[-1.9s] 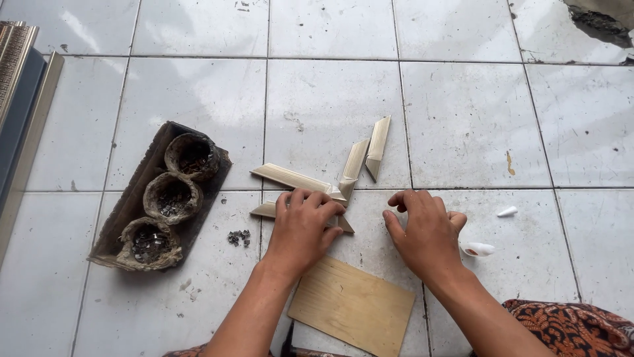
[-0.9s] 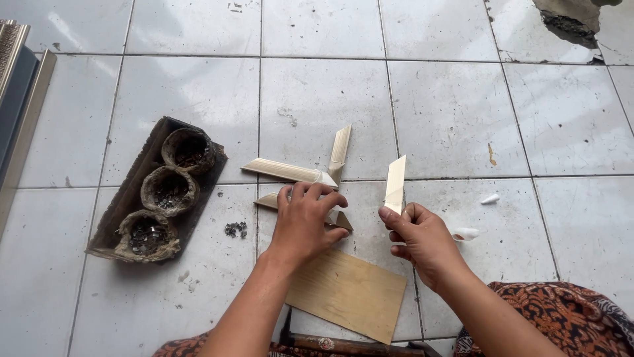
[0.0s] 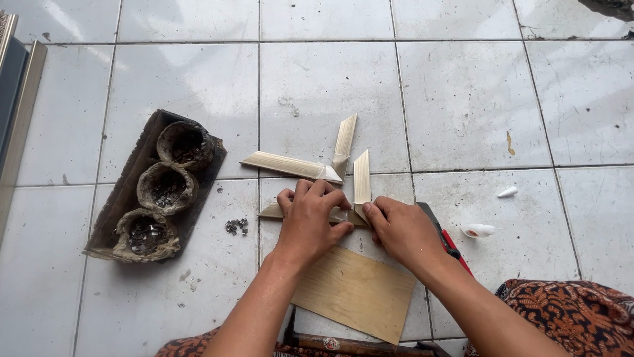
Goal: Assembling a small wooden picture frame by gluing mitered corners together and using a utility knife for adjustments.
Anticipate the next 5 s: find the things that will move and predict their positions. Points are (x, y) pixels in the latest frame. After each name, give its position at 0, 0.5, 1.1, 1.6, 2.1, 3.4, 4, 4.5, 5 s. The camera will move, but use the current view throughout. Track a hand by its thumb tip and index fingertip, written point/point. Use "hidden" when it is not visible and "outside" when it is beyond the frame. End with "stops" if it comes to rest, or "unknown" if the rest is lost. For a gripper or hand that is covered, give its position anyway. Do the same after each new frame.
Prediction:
short mitered frame piece: (362, 183) (362, 184) (362, 183) (360, 183) (360, 183) (355, 183) (351, 175) stops
long mitered frame piece: (309, 214) (307, 212) (309, 213) (308, 213) (307, 211) (302, 211) (297, 206) stops
small white glue bottle: (477, 231) (477, 231) (477, 231) (477, 231) (477, 231) (477, 231) (477, 231) (399, 219) (374, 226)
right hand: (371, 204)/(373, 230) (368, 203)/(373, 228) (367, 203)/(371, 231) (365, 203)/(371, 229) (365, 204)/(369, 229) (386, 234)/(383, 235) (475, 254)/(481, 212) (396, 223)/(388, 210) (378, 228)/(362, 219)

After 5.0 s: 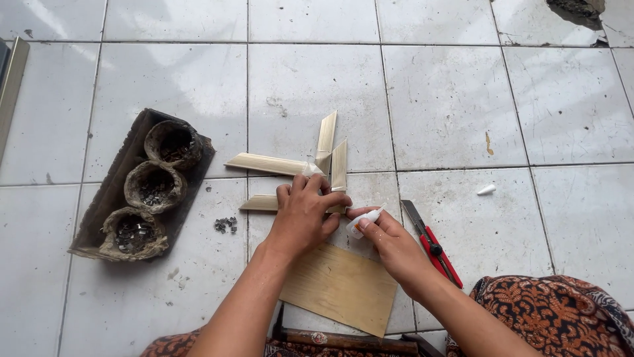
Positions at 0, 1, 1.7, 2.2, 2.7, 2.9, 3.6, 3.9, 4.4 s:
small white glue bottle: (363, 222) (359, 238) (357, 237) (359, 240) (359, 239) (390, 211) (447, 194) stops
right hand: (367, 224)/(351, 216) (358, 251)/(369, 247) (357, 246)/(369, 245) (358, 244)/(366, 248) (359, 243)/(367, 246) (388, 221)/(392, 217) (442, 219)/(455, 211) (359, 232)/(366, 216) (356, 232)/(352, 198)

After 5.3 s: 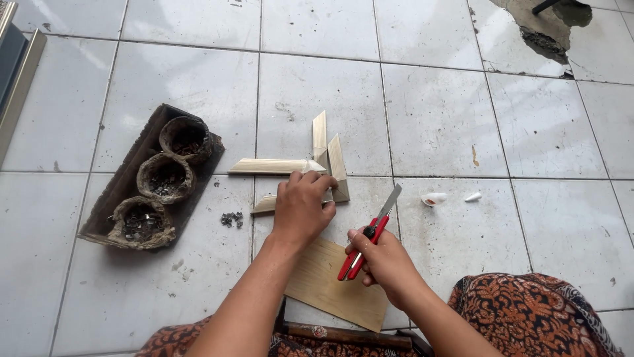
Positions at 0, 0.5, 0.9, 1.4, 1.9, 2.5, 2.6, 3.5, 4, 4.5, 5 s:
short mitered frame piece: (338, 167) (334, 161) (334, 161) (334, 161) (332, 160) (330, 167) (331, 166) (334, 171) (357, 197) (407, 228) (417, 297)
long mitered frame piece: (295, 200) (293, 202) (293, 202) (294, 202) (292, 202) (287, 204) (287, 203) (288, 205) (304, 215) (331, 245) (311, 297)
red utility knife: (369, 233) (344, 240) (341, 243) (342, 243) (334, 244) (394, 241) stops
left hand: (325, 203)/(332, 186) (330, 197)/(345, 181) (332, 197)/(345, 184) (332, 197)/(345, 184) (330, 196)/(344, 185) (331, 206)/(340, 194) (331, 204)/(340, 195) (325, 213)/(338, 172) (345, 237)/(354, 192) (383, 307)/(355, 272) (374, 338)/(359, 323)
right hand: (353, 232)/(349, 252) (339, 234)/(337, 247) (336, 236)/(335, 251) (337, 237)/(334, 252) (328, 238)/(330, 257) (402, 248)/(407, 233) (397, 233)/(405, 218) (357, 237)/(356, 237) (356, 214)/(346, 221) (400, 263)/(376, 265) outside/(372, 315)

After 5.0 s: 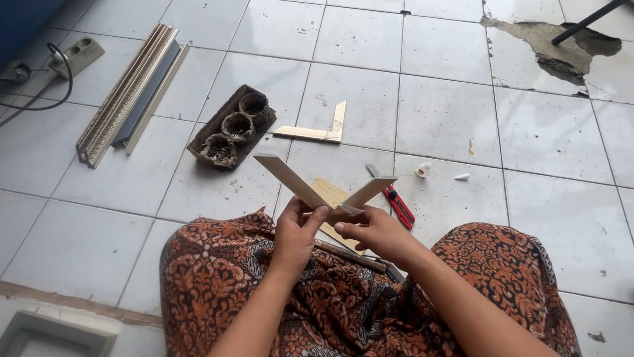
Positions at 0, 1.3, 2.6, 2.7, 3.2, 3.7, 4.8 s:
short mitered frame piece: (365, 194) (350, 218) (350, 241) stops
long mitered frame piece: (294, 181) (289, 175) (311, 165) (313, 163) (319, 165) (326, 167) (326, 164)
small white glue bottle: (423, 170) (423, 170) (379, 177) (376, 189) (366, 218) stops
left hand: (328, 207)/(323, 204) (324, 219)/(313, 191) (328, 219)/(332, 195) (327, 218)/(331, 196) (324, 217)/(333, 199) (328, 218)/(339, 200) (327, 217)/(339, 199)
right hand: (337, 227)/(344, 220) (337, 233)/(319, 215) (379, 169)/(373, 164) (370, 193)/(368, 181) (358, 226)/(356, 216) (352, 228)/(353, 216) (349, 222)/(353, 216)

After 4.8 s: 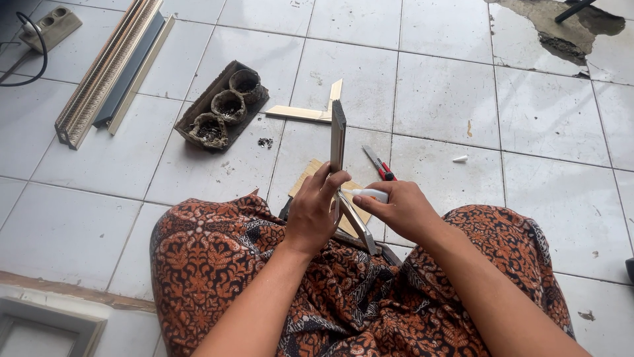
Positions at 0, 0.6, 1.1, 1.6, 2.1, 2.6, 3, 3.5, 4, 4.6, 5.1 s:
short mitered frame piece: (358, 224) (357, 224) (357, 223) (357, 222) (358, 220) (348, 219) (336, 221) stops
long mitered frame piece: (338, 143) (338, 143) (338, 142) (335, 140) (331, 139) (309, 147) (306, 155) stops
small white glue bottle: (371, 195) (369, 196) (369, 196) (376, 186) (374, 183) (377, 182) (384, 186) (381, 188) (381, 188) (381, 187) (389, 184)
left hand: (336, 197)/(349, 178) (336, 196)/(349, 177) (336, 196)/(349, 176) (334, 195)/(346, 176) (334, 196)/(344, 175) (350, 198)/(334, 178) (358, 201)/(330, 177) stops
right hand: (358, 200)/(362, 196) (356, 202)/(360, 202) (356, 201)/(361, 208) (363, 190)/(366, 193) (367, 190)/(367, 187) (367, 186)/(367, 195) (370, 188)/(373, 199) (367, 191)/(369, 202) (367, 190)/(371, 205) (368, 188)/(373, 206) (376, 182)/(382, 204)

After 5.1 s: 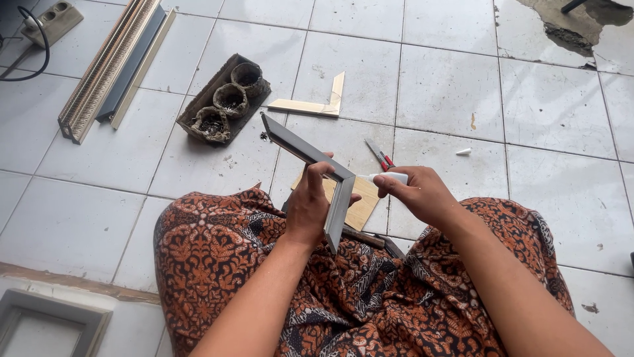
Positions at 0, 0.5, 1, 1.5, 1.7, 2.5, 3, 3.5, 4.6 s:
short mitered frame piece: (338, 213) (339, 214) (338, 214) (337, 211) (335, 208) (335, 206) (335, 213) (327, 196) (362, 164)
long mitered frame piece: (304, 148) (305, 148) (305, 148) (302, 147) (300, 148) (298, 149) (300, 149) (284, 154) (304, 164)
small white glue bottle: (390, 178) (385, 180) (384, 180) (402, 158) (411, 149) (435, 168) stops
left hand: (358, 193)/(329, 171) (360, 194)/(331, 171) (358, 193)/(331, 170) (358, 192)/(326, 170) (355, 190)/(324, 168) (357, 190)/(325, 167) (347, 184)/(328, 165) (350, 183)/(316, 166) (303, 162)/(308, 169)
right hand: (377, 177)/(383, 199) (371, 180)/(378, 201) (372, 179)/(379, 201) (390, 151)/(384, 162) (408, 145)/(408, 141) (458, 164)/(470, 144) (336, 166)/(336, 156) (374, 154)/(363, 178) (370, 141)/(352, 155)

